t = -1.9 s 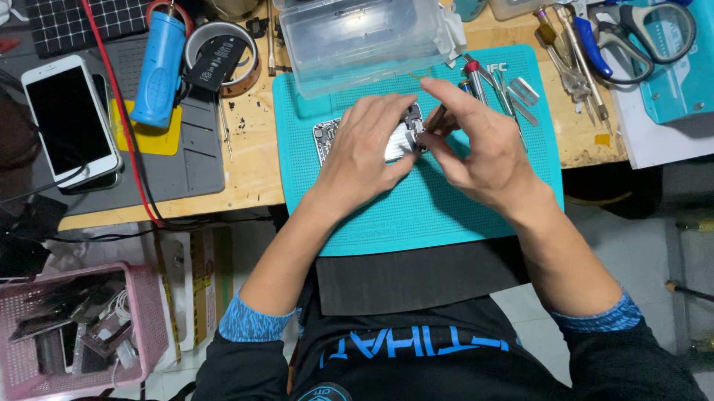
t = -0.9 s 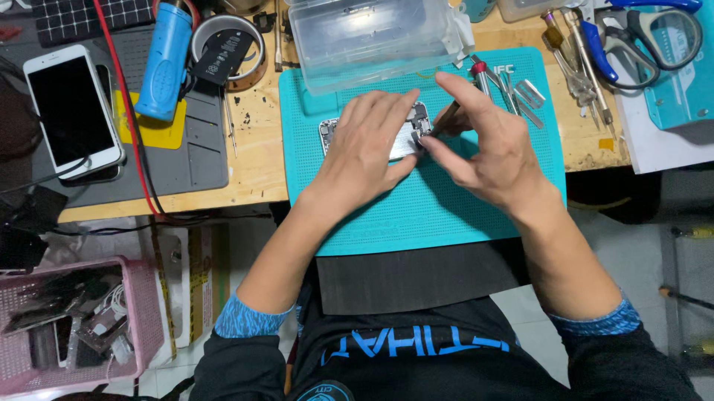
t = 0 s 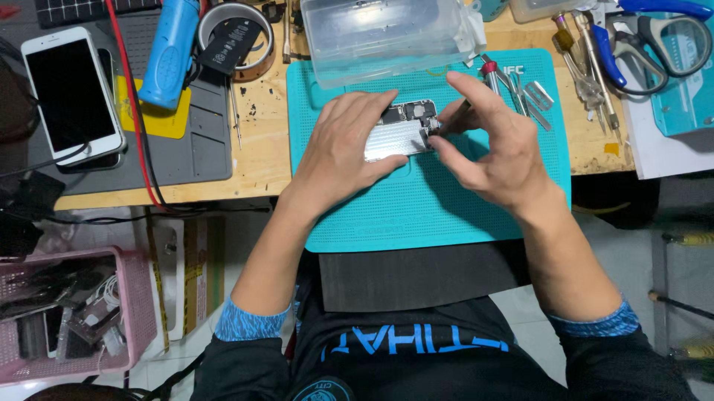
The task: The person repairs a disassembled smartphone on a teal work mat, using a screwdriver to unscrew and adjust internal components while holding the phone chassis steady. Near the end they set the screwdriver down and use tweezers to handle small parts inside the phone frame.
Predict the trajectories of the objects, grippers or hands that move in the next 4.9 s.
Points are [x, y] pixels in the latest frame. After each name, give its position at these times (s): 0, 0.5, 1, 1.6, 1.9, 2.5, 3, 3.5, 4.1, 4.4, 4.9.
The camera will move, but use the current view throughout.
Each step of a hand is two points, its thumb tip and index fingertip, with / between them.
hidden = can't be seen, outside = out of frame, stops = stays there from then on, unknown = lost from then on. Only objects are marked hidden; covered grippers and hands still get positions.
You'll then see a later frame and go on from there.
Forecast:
bronze precision screwdriver: [457, 115] [481, 103] [485, 87] [493, 107] [492, 107] [490, 105] [467, 5] outside [469, 114] [466, 113] [463, 109]
left hand: [402, 163]/[392, 90] [403, 163]/[395, 91] [407, 157]/[398, 90] [404, 159]/[400, 96] [405, 160]/[399, 97] [403, 160]/[398, 96] [410, 156]/[401, 93] [419, 158]/[425, 90] [421, 157]/[430, 88] [422, 157]/[427, 91] [424, 158]/[425, 92]
right hand: [441, 135]/[452, 74] [460, 122]/[508, 46] [465, 105]/[472, 90] [471, 122]/[478, 106] [470, 122]/[477, 105] [475, 116]/[478, 100] outside/[458, 2] [480, 12]/[475, 12] [454, 128]/[478, 79] [452, 127]/[474, 78] [445, 122]/[461, 75]

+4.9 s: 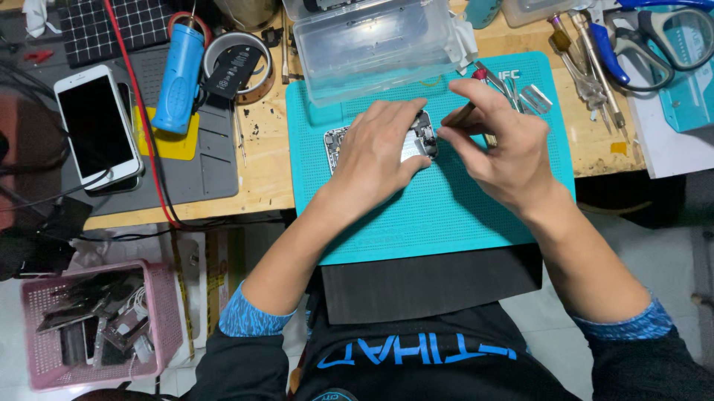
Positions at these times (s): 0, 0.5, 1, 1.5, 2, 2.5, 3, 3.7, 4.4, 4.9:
bronze precision screwdriver: [460, 116] [443, 115] [445, 114] [445, 115] [455, 112] [454, 116] [456, 120] [444, 121] [450, 113] [458, 108]
right hand: [444, 129]/[455, 83] [436, 133]/[433, 94] [439, 128]/[435, 88] [443, 129]/[435, 90] [438, 127]/[432, 85] [439, 128]/[438, 84] [438, 130]/[445, 88] [435, 131]/[429, 93] [439, 128]/[444, 75] [439, 133]/[449, 69]

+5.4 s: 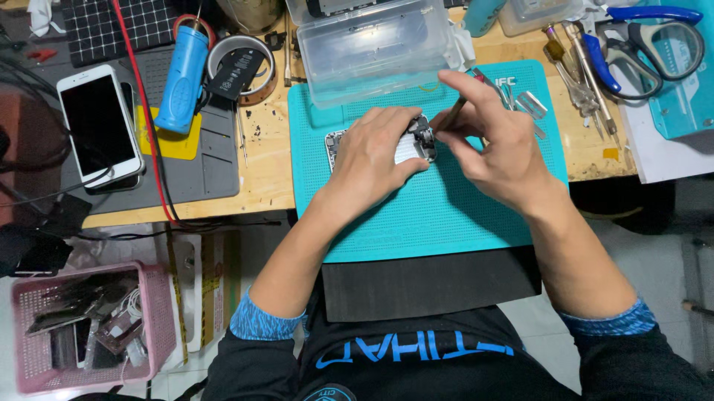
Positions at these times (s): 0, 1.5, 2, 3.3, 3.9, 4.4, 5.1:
bronze precision screwdriver: [454, 113] [473, 121] [467, 128] [461, 120] [481, 111] stops
left hand: [424, 167]/[418, 111] [414, 177]/[413, 106] [414, 177]/[413, 108] [416, 176]/[414, 111] [411, 153]/[414, 150] [427, 142]/[422, 145] [385, 44]/[384, 45]
right hand: [439, 136]/[446, 68] [457, 134]/[474, 108] [451, 142]/[469, 117] [447, 134]/[461, 113] [462, 122]/[483, 109] stops

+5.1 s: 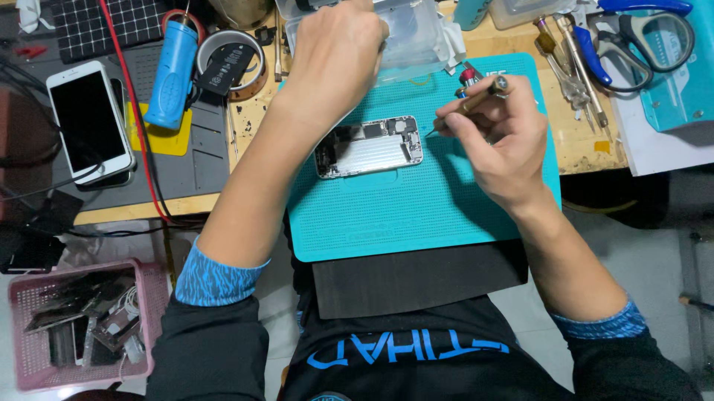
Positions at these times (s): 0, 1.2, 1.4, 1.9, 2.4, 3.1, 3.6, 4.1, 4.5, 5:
bronze precision screwdriver: [471, 104] [461, 113] [475, 105] [448, 103] [442, 108] [438, 105] [436, 104] [439, 105] [436, 105] [433, 103]
small dark metal bracket: hidden hidden [345, 49] [330, 55] stops
left hand: [376, 38]/[375, 39] [392, 108]/[385, 106] [342, 43]/[338, 41] [405, 121]/[400, 101] [419, 170]/[415, 124] [419, 168]/[413, 129] stops
right hand: [455, 114]/[474, 96] [446, 125]/[462, 106] [456, 118]/[474, 101] [438, 118]/[452, 64] [433, 119]/[443, 72] [424, 118]/[434, 71] [423, 117]/[432, 70] [427, 115]/[435, 68] [424, 116]/[432, 68] [428, 111]/[428, 78]

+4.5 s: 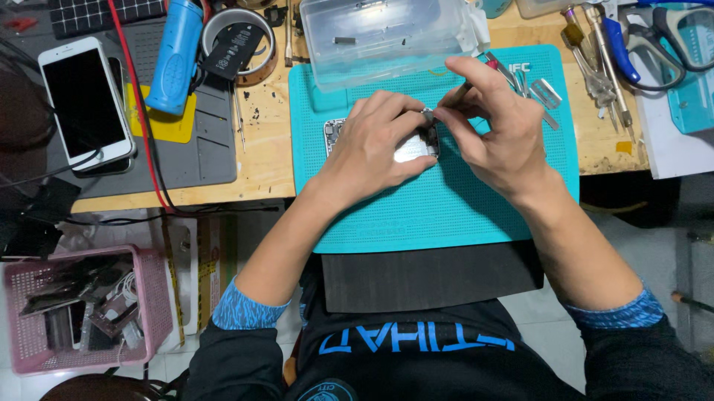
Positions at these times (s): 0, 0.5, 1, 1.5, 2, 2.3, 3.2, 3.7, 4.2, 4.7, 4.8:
right hand: [440, 109]/[453, 59] [444, 104]/[448, 70] [443, 104]/[437, 60] [440, 103]/[435, 63] [439, 108]/[434, 62] [435, 104]/[443, 57] [440, 108]/[453, 44] [437, 112]/[451, 46] stops

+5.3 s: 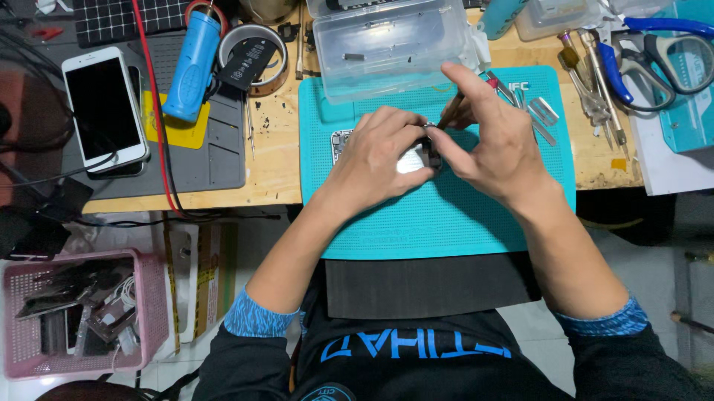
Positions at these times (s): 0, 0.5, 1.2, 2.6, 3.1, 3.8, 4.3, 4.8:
bronze precision screwdriver: [451, 110] [452, 110] [452, 109] [453, 109] [480, 74] outside [488, 103] [478, 112]
left hand: [429, 174]/[426, 133] [429, 174]/[426, 133] [430, 174]/[426, 133] [431, 174]/[426, 129] [393, 177]/[382, 122] [390, 173]/[377, 127] [438, 174]/[432, 110] [435, 174]/[427, 105]
right hand: [437, 127]/[448, 65] [436, 130]/[450, 64] [437, 130]/[451, 65] [439, 128]/[455, 65] [462, 93]/[489, 27] outside [474, 117]/[503, 75] [466, 121]/[494, 77]

